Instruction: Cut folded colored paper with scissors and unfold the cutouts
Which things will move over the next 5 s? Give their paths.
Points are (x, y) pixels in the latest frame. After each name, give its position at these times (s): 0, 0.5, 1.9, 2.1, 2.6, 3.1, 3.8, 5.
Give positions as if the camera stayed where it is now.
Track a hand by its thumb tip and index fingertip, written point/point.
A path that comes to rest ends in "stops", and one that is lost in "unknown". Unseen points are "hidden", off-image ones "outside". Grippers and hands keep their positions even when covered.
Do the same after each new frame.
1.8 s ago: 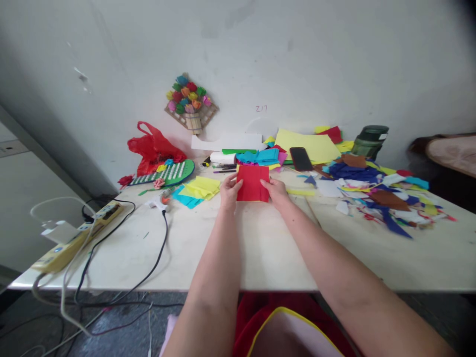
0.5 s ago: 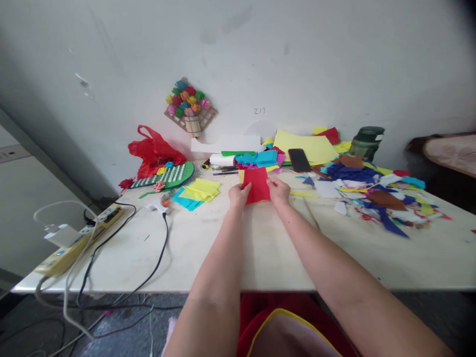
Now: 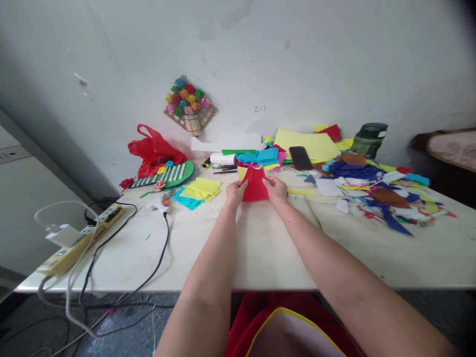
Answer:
red paper square: (255, 184) (254, 185) (258, 191) (259, 193) (258, 191) (258, 189) (256, 193) (232, 173)
yellow paper square: (242, 173) (234, 178) (208, 186) stops
left hand: (249, 181)/(247, 189) (241, 181)/(241, 192) (251, 184)/(251, 176) (260, 191)/(255, 185) (261, 191)/(253, 183) (244, 184)/(242, 180) (246, 186)/(244, 186) (219, 175)/(220, 179)

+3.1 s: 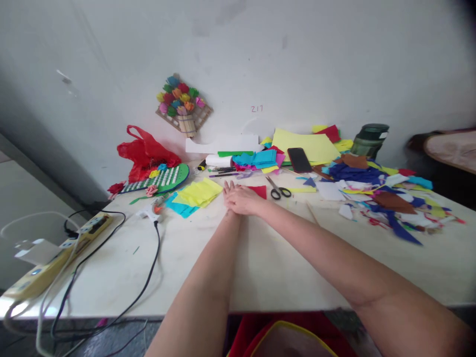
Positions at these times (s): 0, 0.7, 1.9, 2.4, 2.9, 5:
red paper square: (256, 193) (253, 197) (228, 176) (239, 180) (253, 190) (252, 192)
black-handled scissors: (277, 189) (277, 189) (277, 189) (277, 189) (299, 182) (295, 175)
left hand: (241, 188)/(239, 183) (243, 190)/(241, 190) (215, 178)/(216, 183) (227, 177)/(225, 182) (242, 183)/(237, 178) (240, 186)/(236, 178)
right hand: (224, 202)/(224, 198) (262, 187)/(261, 184) (239, 198)/(243, 190) (257, 188)/(257, 183) (277, 178)/(280, 180) (263, 153)/(265, 155)

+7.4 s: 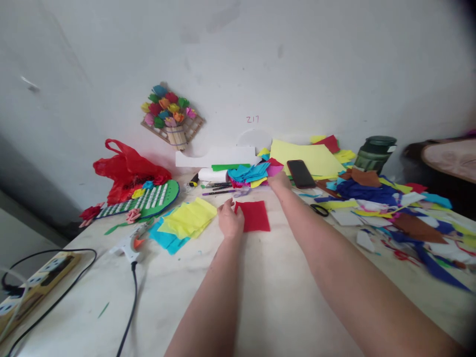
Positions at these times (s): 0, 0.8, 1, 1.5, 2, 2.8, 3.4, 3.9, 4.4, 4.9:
magenta crepe paper strip: (275, 171) (276, 175) (276, 175) (276, 175) (276, 175) (252, 172) (260, 173) (230, 196) (241, 202) (258, 222)
left hand: (238, 208)/(232, 199) (237, 208)/(232, 199) (236, 208)/(232, 199) (237, 209)/(233, 199) (238, 209)/(233, 200) (238, 208)/(234, 199) (239, 201)/(239, 202) (221, 201)/(230, 204) (231, 203)/(237, 198) (241, 217)/(241, 212)
right hand: (268, 177)/(274, 175) (251, 187)/(252, 184) (255, 187)/(253, 185) (253, 184)/(251, 185) (252, 182)/(250, 184) (258, 159)/(258, 161) (268, 155)/(266, 158) (222, 224)/(224, 224) (256, 180)/(250, 187) (269, 210)/(273, 210)

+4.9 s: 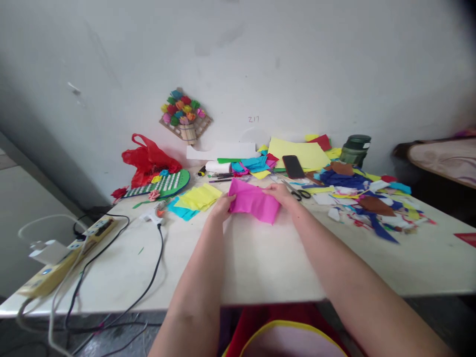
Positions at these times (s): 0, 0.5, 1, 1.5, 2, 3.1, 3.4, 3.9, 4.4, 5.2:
magenta crepe paper strip: (254, 201) (258, 208) (256, 215) (256, 215) (251, 204) (242, 186) (250, 185) (251, 189) (250, 188) (242, 194)
left hand: (239, 196)/(240, 193) (240, 198)/(239, 200) (247, 201)/(247, 203) (237, 188)/(240, 191) (244, 198)/(244, 199) (246, 197)/(248, 195) (258, 202)/(259, 197) (231, 185)/(236, 190) (235, 186)/(245, 189) (234, 188)/(235, 191)
right hand: (262, 191)/(265, 192) (268, 193)/(270, 196) (263, 191)/(259, 192) (253, 193)/(255, 196) (257, 186)/(258, 188) (244, 195)/(238, 190) (251, 188)/(251, 188) (262, 178)/(254, 179) (260, 180)/(256, 178) (244, 195)/(242, 191)

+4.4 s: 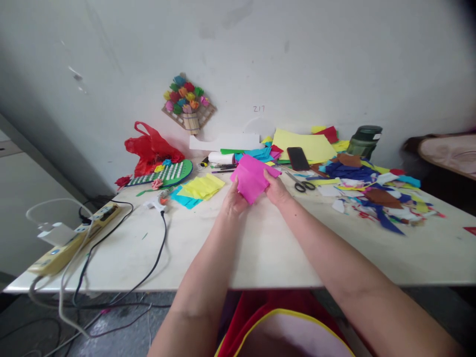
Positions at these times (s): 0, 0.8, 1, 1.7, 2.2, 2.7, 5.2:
magenta crepe paper strip: (253, 178) (245, 184) (245, 184) (249, 186) (251, 190) (242, 190) (248, 191)
left hand: (238, 175)/(248, 179) (237, 178)/(238, 181) (241, 181)/(240, 182) (243, 186)/(239, 187) (246, 186)/(243, 186) (242, 180)/(243, 182) (244, 188)/(241, 189)
right hand: (264, 169)/(259, 168) (247, 184)/(245, 181) (246, 185)/(244, 182) (258, 182)/(258, 183) (281, 176)/(280, 175) (245, 194)/(244, 178) (261, 195)/(262, 193)

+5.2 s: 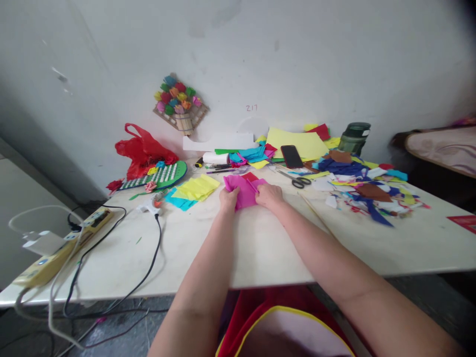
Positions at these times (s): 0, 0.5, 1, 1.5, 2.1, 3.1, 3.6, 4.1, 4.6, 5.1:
magenta crepe paper strip: (243, 190) (251, 191) (254, 191) (254, 190) (253, 189) (253, 190) (253, 188) (259, 180) (263, 189) (271, 189)
right hand: (256, 194)/(257, 192) (276, 177)/(276, 179) (279, 178)/(282, 173) (275, 184)/(280, 178) (276, 185)/(278, 183) (274, 191)/(277, 186) (279, 182)/(281, 181) (296, 169)/(295, 171) (304, 172)/(303, 170) (246, 200)/(253, 185)

